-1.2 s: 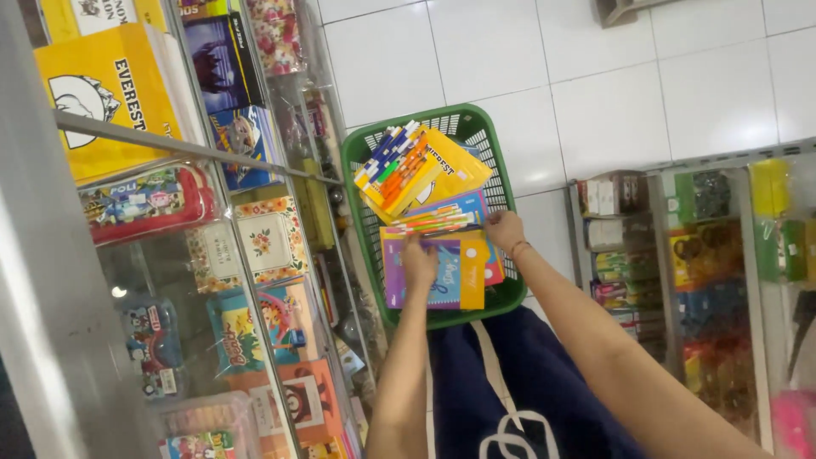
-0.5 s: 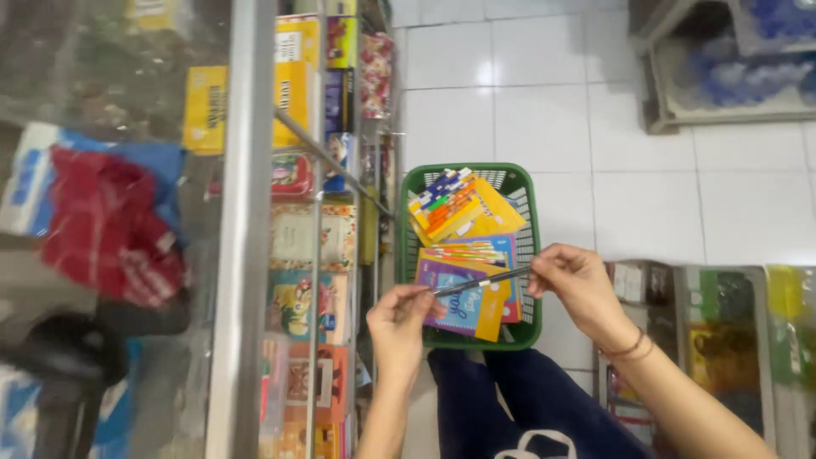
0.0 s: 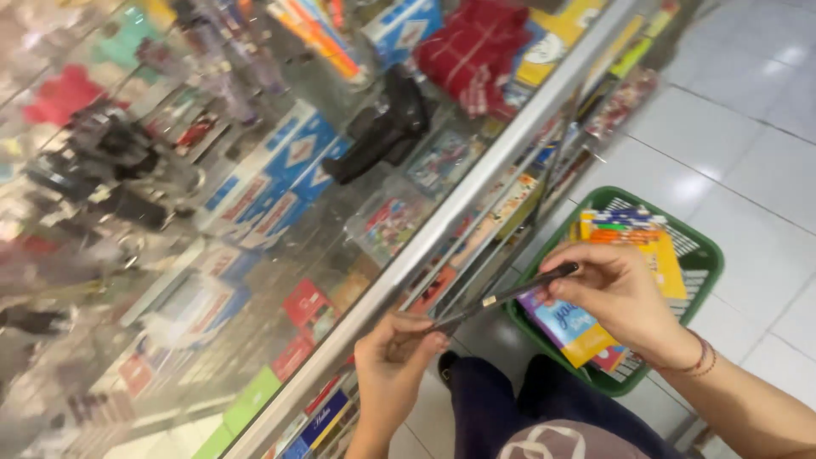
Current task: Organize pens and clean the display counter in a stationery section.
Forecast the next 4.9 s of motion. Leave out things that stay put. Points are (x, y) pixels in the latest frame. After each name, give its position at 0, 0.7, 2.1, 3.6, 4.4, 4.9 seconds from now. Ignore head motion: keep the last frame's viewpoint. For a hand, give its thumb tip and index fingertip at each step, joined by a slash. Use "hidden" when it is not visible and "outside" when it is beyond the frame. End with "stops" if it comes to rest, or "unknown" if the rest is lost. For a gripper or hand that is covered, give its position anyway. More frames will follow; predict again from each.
black pen: (500, 297) outside hidden hidden hidden hidden
green plastic basket of stationery: (618, 291) (618, 291) (618, 291) (655, 393) (678, 348) (672, 326)
left hand: (436, 335)/(428, 323) outside (75, 309)/(39, 279) (553, 405)/(541, 390) (572, 367)/(559, 346) (591, 377)/(582, 339)
right hand: (560, 281)/(551, 268) (208, 445)/(182, 432) (457, 203)/(449, 186) outside outside (682, 428)/(707, 415)

